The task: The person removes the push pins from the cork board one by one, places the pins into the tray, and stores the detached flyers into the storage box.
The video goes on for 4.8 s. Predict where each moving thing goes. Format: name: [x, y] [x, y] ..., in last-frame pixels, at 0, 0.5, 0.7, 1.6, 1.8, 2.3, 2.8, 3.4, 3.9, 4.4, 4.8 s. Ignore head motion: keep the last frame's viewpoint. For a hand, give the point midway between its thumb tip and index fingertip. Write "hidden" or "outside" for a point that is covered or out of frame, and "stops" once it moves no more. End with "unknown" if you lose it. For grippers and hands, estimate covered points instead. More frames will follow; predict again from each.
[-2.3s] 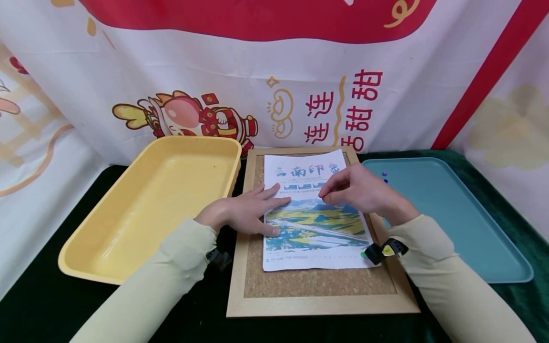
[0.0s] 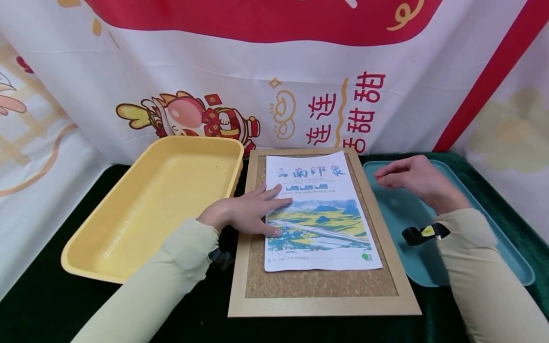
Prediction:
red push pin: [377, 179] [384, 178] [385, 178] [395, 183] [394, 187] [390, 191] stops
right hand: [371, 176] [378, 174] [380, 175] [390, 179] [390, 184] [386, 188] [385, 190] [386, 189] [387, 187] [385, 171] [374, 174]

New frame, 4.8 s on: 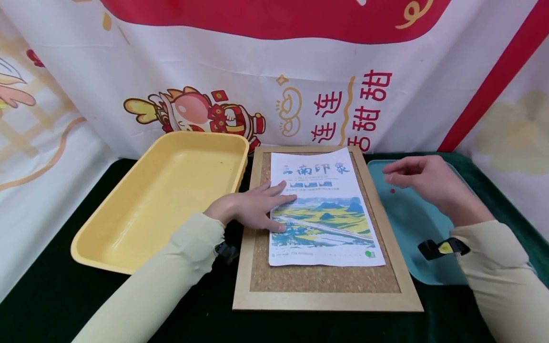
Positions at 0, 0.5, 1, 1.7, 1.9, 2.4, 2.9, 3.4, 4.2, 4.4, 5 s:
green push pin: [368, 253] [368, 253] [368, 253] [368, 253] [367, 253] [368, 243] [369, 233] [379, 220] [385, 217] [387, 216] [393, 207]
right hand: [379, 173] [370, 201] [363, 228] [359, 251] [361, 253] [363, 254] [364, 233] [371, 218] [378, 214] [379, 213] [386, 204]

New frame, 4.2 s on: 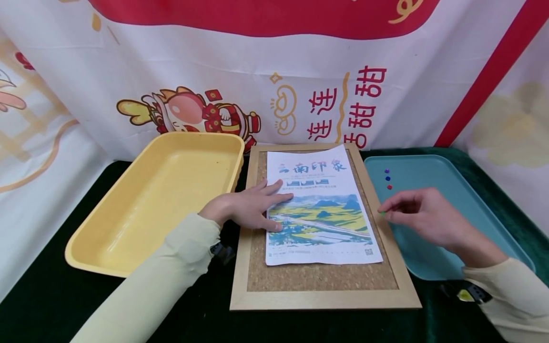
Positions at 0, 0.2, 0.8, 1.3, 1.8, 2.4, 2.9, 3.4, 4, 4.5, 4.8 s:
green push pin: [383, 214] [384, 213] [390, 204] [397, 194] [401, 185] [402, 177] stops
right hand: [375, 211] [376, 210] [383, 201] [390, 190] [394, 181] [398, 172] stops

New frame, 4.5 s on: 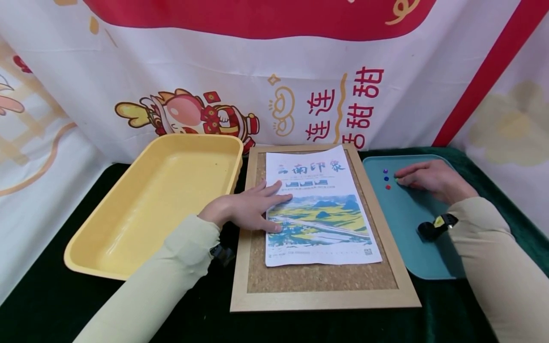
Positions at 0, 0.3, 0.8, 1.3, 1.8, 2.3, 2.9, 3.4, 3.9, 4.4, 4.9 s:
landscape picture flyer: [313, 202] [313, 202] [313, 202] [313, 202] [313, 202] [314, 203] [314, 200] [310, 184] [299, 174] [269, 169] [228, 181]
right hand: [395, 175] [395, 173] [378, 161] [343, 161] [343, 165] [344, 169] [345, 170] [347, 166] [340, 152] [312, 147] [272, 156]

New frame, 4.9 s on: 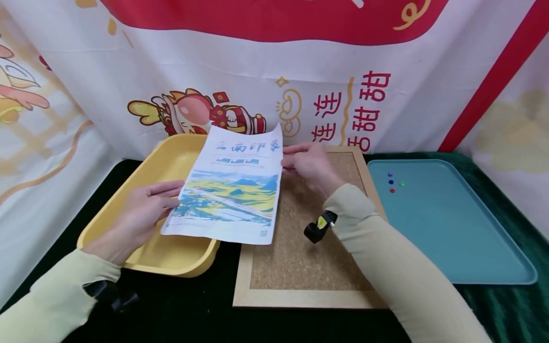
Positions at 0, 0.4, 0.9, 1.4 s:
landscape picture flyer: [234, 179] [213, 182] [192, 186] [185, 193]
left hand: [180, 189] [157, 190] [136, 193] [134, 198]
right hand: [278, 156] [258, 161] [239, 165] [230, 166]

